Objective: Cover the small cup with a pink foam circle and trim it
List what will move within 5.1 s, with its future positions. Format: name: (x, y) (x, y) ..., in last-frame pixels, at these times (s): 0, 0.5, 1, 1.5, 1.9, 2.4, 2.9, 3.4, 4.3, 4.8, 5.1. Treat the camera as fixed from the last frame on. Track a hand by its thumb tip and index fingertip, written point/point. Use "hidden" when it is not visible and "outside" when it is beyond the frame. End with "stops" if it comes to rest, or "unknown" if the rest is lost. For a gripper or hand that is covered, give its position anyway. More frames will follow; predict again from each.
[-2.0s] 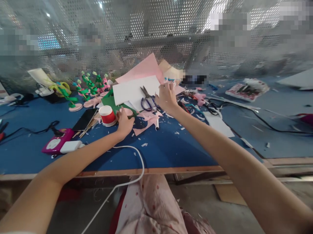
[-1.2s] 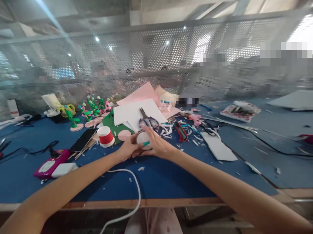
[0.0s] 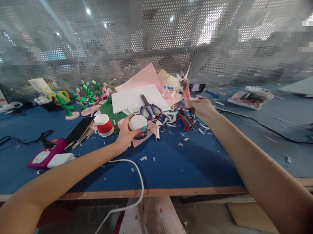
small brown paper cup with white base: (138, 125) (145, 130) (144, 131) (119, 103) (143, 105) (141, 102) (133, 101) (138, 119) (145, 125) stops
pink hot glue gun: (186, 91) (167, 103) (177, 93) (177, 97) (174, 99) (173, 99) (177, 100) (172, 105) (175, 104) (173, 103) (172, 103)
left hand: (144, 129)/(136, 114) (150, 139)/(145, 116) (149, 137)/(145, 118) (119, 111)/(125, 95) (145, 104)/(151, 103) (145, 102)/(144, 106) (132, 105)/(134, 98) (144, 127)/(135, 108) (151, 135)/(143, 114) stops
right hand: (182, 99)/(187, 104) (167, 111)/(169, 109) (176, 105)/(178, 104) (178, 106)/(178, 102) (175, 106)/(174, 101) (175, 107)/(175, 101) (176, 109)/(178, 105) (165, 117)/(171, 107) (166, 112)/(177, 105) (168, 111)/(175, 105) (169, 112)/(174, 105)

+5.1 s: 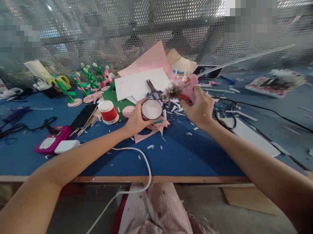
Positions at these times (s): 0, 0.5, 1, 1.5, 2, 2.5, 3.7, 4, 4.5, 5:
small brown paper cup with white base: (152, 110) (152, 110) (151, 110) (149, 109) (147, 106) (146, 106) (145, 105) (145, 106) (147, 107) (151, 110)
pink hot glue gun: (185, 88) (185, 88) (185, 87) (186, 87) (186, 88) (184, 90) (178, 93) (181, 90) (186, 87) (178, 92)
left hand: (160, 121)/(149, 99) (159, 121)/(148, 100) (159, 120)/(147, 99) (157, 118)/(145, 98) (156, 116)/(142, 97) (155, 114)/(141, 96) (154, 115)/(140, 95) (154, 114)/(140, 96) (157, 116)/(142, 99) (158, 121)/(148, 100)
right hand: (179, 98)/(186, 91) (180, 98)/(186, 91) (182, 98)/(186, 91) (183, 98)/(186, 92) (184, 98)/(186, 92) (182, 98)/(184, 94) (175, 102)/(179, 96) (181, 100)/(182, 93) (176, 98)/(185, 90) (171, 102)/(178, 96)

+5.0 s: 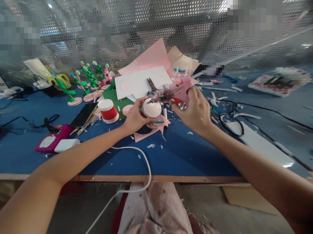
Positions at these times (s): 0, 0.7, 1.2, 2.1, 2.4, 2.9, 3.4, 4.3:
small brown paper cup with white base: (152, 109) (151, 109) (149, 107) (144, 104) (148, 106) (150, 108) (147, 106) (152, 109)
pink hot glue gun: (179, 90) (175, 93) (173, 96) (177, 93) (174, 95) (173, 95) (175, 96) (177, 92)
left hand: (159, 121)/(149, 99) (158, 120)/(148, 99) (158, 118)/(146, 99) (154, 113)/(139, 97) (157, 117)/(145, 97) (158, 120)/(147, 99) (155, 117)/(144, 98) (158, 123)/(149, 99)
right hand: (171, 101)/(179, 95) (173, 104)/(176, 99) (174, 104)/(175, 101) (174, 103)/(178, 99) (166, 106)/(175, 99) (167, 106)/(173, 101) (172, 106)/(176, 101) (171, 103)/(177, 97)

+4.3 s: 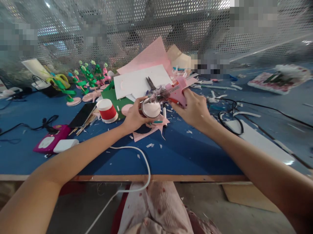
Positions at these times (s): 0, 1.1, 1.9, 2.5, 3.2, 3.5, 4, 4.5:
small brown paper cup with white base: (151, 109) (149, 108) (149, 107) (147, 105) (149, 106) (147, 104) (145, 103) (149, 105)
pink hot glue gun: (176, 91) (180, 88) (181, 88) (181, 87) (182, 87) (184, 86) stops
left hand: (157, 122)/(148, 98) (157, 120)/(146, 98) (158, 119)/(146, 97) (156, 117)/(144, 96) (158, 119)/(147, 96) (157, 116)/(144, 94) (154, 115)/(140, 93) (157, 118)/(145, 95)
right hand: (170, 102)/(176, 96) (178, 99)/(180, 97) (170, 99)/(181, 96) (178, 98)/(181, 96) (179, 98)/(182, 97) (180, 98)/(183, 96) (181, 98)/(184, 93) (180, 97)/(184, 93)

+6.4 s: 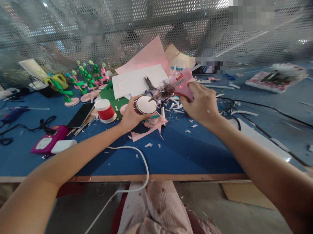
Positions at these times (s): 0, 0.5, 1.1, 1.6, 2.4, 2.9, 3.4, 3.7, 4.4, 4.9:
small brown paper cup with white base: (146, 106) (146, 106) (145, 104) (145, 105) (145, 103) (140, 101) (145, 104) (147, 105) (124, 92) (121, 92)
pink hot glue gun: (180, 84) (181, 84) (178, 87) (178, 87) (189, 85) (203, 91) (202, 96) stops
left hand: (154, 116)/(143, 97) (154, 117)/(143, 96) (154, 116)/(142, 96) (154, 116)/(142, 96) (152, 115)/(140, 95) (149, 111)/(135, 92) (154, 116)/(140, 95) (155, 118)/(142, 96) (135, 96)/(116, 84) (131, 93)/(110, 84)
right hand: (178, 96)/(180, 89) (175, 96)/(181, 88) (172, 99)/(179, 93) (173, 100)/(178, 94) (177, 98)/(188, 95) (195, 99)/(206, 91) (166, 99)/(167, 109) (161, 102)/(163, 110) (184, 90)/(187, 99) (129, 117)/(127, 116)

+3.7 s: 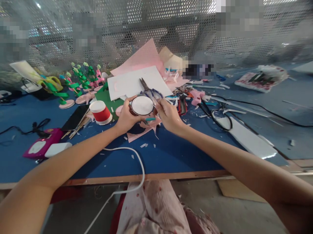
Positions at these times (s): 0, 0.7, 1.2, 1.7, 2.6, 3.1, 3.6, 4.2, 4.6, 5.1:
small brown paper cup with white base: (142, 106) (119, 94) (116, 94) (120, 96) (124, 98) (126, 98) (129, 99) (137, 105) stops
pink foam circle: (119, 111) hidden hidden (148, 119) (135, 123) (132, 124) (144, 111) (143, 102) stops
left hand: (150, 119)/(137, 97) (130, 97)/(111, 86) (126, 95)/(105, 86) (129, 98)/(111, 89) (134, 101)/(118, 91) (135, 100)/(120, 90) (139, 106)/(123, 91) (148, 117)/(137, 95) stops
right hand: (155, 103)/(157, 111) (177, 91)/(180, 100) (125, 118)/(123, 117) (150, 103)/(149, 108) (143, 117)/(144, 117) (138, 116)/(142, 109) (152, 106)/(151, 100) (153, 99)/(160, 95) stops

